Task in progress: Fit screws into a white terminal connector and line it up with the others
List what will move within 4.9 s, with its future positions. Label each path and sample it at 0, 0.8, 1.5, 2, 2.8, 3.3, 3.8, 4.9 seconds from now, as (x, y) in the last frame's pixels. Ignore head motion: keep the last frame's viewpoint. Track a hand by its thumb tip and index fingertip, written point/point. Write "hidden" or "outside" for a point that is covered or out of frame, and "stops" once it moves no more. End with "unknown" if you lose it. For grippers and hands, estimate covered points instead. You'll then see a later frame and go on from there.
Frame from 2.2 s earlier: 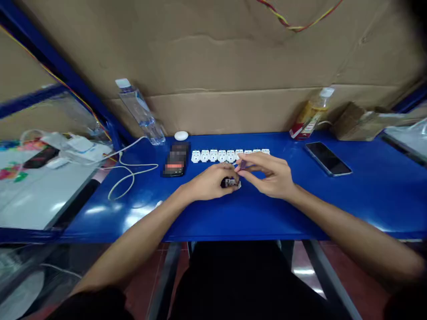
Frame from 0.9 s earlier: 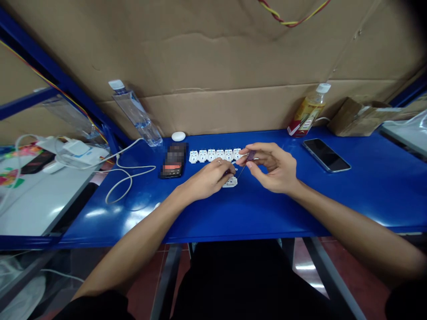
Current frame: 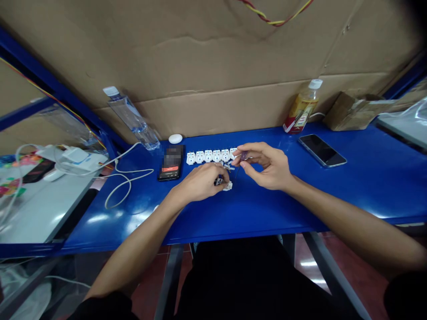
white terminal connector: (226, 185) (229, 188) (271, 152) stops
small screwdriver: (239, 161) (260, 147) (296, 114) (280, 140) (264, 166) stops
left hand: (224, 184)/(228, 186) (225, 183)/(222, 184) (270, 147)/(268, 144) (241, 193)/(230, 195) (234, 196)/(233, 195) (239, 212)/(241, 189) stops
right hand: (242, 166)/(238, 148) (263, 141)/(268, 119) (300, 105)/(321, 70) (255, 167)/(248, 167) (252, 218)/(234, 185) (250, 208)/(236, 180) (249, 203)/(235, 180) (248, 203)/(235, 180)

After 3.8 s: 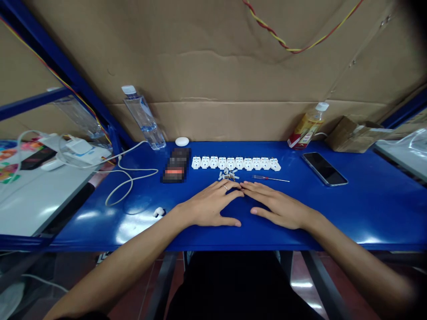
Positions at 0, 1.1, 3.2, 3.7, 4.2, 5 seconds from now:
right hand: (251, 215)/(239, 189) (251, 214)/(239, 190) (251, 212)/(238, 190) (251, 212)/(238, 190) (251, 212)/(238, 192) (246, 199)/(237, 192)

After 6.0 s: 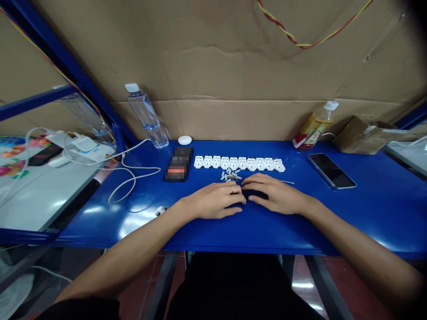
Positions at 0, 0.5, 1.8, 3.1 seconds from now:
clear water bottle: (148, 117) (148, 117) (148, 117) (160, 116)
left hand: (242, 209)/(245, 205) (241, 209)/(244, 205) (242, 210)/(245, 205) (184, 122)/(168, 117)
right hand: (249, 199)/(240, 191) (249, 198)/(240, 191) (249, 199)/(240, 191) (252, 181)/(243, 171)

